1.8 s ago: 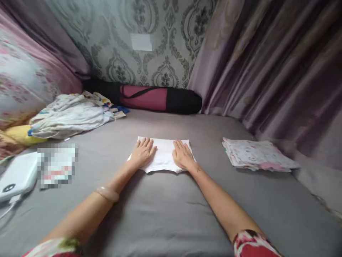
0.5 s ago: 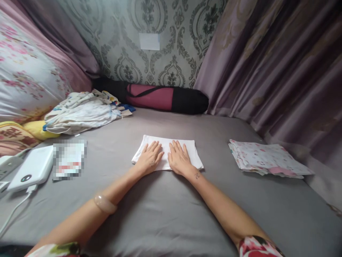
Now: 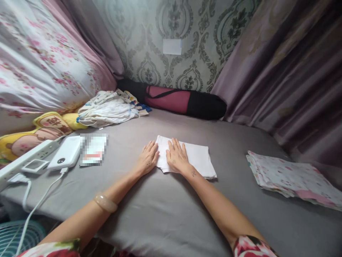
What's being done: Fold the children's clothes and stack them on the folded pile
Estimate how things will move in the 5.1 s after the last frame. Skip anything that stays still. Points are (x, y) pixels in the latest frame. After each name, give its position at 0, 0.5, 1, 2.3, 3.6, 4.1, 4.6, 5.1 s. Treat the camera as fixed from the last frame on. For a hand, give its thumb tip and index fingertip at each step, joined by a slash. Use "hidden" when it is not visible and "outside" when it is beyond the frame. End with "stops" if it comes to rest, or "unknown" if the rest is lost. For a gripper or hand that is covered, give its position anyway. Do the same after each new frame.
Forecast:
folded white baby garment: (185, 158) (185, 158) (185, 158) (183, 159) (245, 164) (318, 176) (308, 177) (301, 176)
left hand: (158, 153)/(158, 145) (152, 149)/(153, 143) (153, 148)/(153, 141) (158, 149)/(152, 150) unknown
right hand: (167, 152)/(169, 142) (155, 145)/(158, 137) (165, 144)/(166, 136) (208, 160)/(211, 167) (274, 171)/(274, 167) outside outside outside

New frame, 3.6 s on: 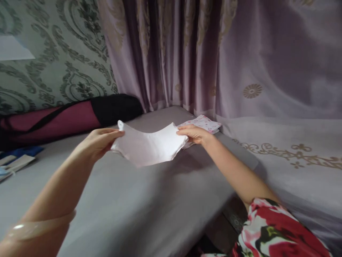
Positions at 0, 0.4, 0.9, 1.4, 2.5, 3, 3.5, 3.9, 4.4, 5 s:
folded white baby garment: (150, 147) (195, 123) (197, 124) (196, 125) (191, 128) stops
right hand: (175, 136)/(174, 133) (212, 113)/(210, 112) (214, 112)/(213, 111) (213, 115)/(214, 114) (200, 120)/(200, 119) (182, 130)/(181, 125) (177, 128)/(176, 125) (110, 173)/(107, 168) (83, 193)/(82, 182) (82, 192)/(82, 182)

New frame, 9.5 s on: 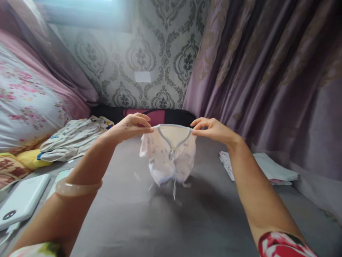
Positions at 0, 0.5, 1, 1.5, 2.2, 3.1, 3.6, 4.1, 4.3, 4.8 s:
baby tie-front top with blue trim: (171, 153) (171, 149) (170, 143) (168, 142) (156, 203) (162, 181) (163, 169) (163, 169) stops
left hand: (154, 130)/(151, 128) (156, 125)/(154, 125) (157, 120)/(153, 123) (151, 120)/(151, 120) (122, 144)/(122, 145) (150, 150)/(146, 153) (153, 144)/(150, 146) (155, 142)/(153, 144) (154, 142)/(152, 141) (178, 149)/(180, 148)
right hand: (193, 133)/(194, 135) (192, 129)/(192, 131) (189, 123)/(190, 126) (191, 121)/(190, 122) (193, 146)/(190, 149) (174, 152)/(176, 153) (173, 145)/(173, 145) (171, 143)/(172, 143) (179, 140)/(178, 141) (196, 161)/(201, 161)

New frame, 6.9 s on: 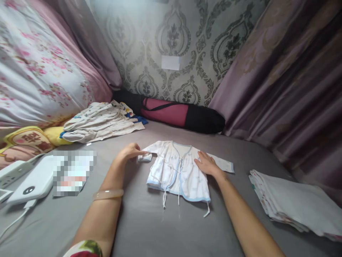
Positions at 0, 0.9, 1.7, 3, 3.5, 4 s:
left hand: (148, 153)/(141, 153) (136, 148)/(141, 148) (134, 139)/(133, 140) (132, 139)/(130, 139) (142, 174)/(139, 169) (148, 182)/(150, 174)
right hand: (197, 159)/(198, 153) (179, 150)/(177, 150) (177, 144)/(176, 141) (163, 142)/(165, 138) (211, 196)/(206, 185) (213, 202)/(207, 192)

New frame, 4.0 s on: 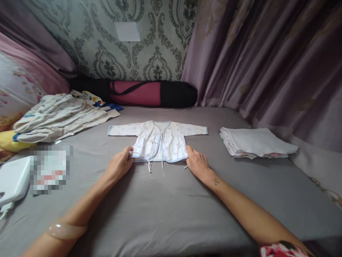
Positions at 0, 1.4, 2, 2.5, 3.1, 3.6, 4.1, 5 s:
left hand: (133, 158)/(134, 152) (162, 145)/(160, 150) (161, 170)/(164, 170) (135, 160)/(140, 153) (143, 142)/(143, 146) (150, 137)/(154, 134) (158, 139)/(157, 133) (159, 134)/(164, 134)
right hand: (191, 157)/(187, 152) (168, 139)/(167, 138) (160, 150)/(157, 153) (149, 152)/(146, 145) (156, 133)/(152, 135) (161, 131)/(161, 133) (167, 124)/(166, 125) (169, 127)/(167, 127)

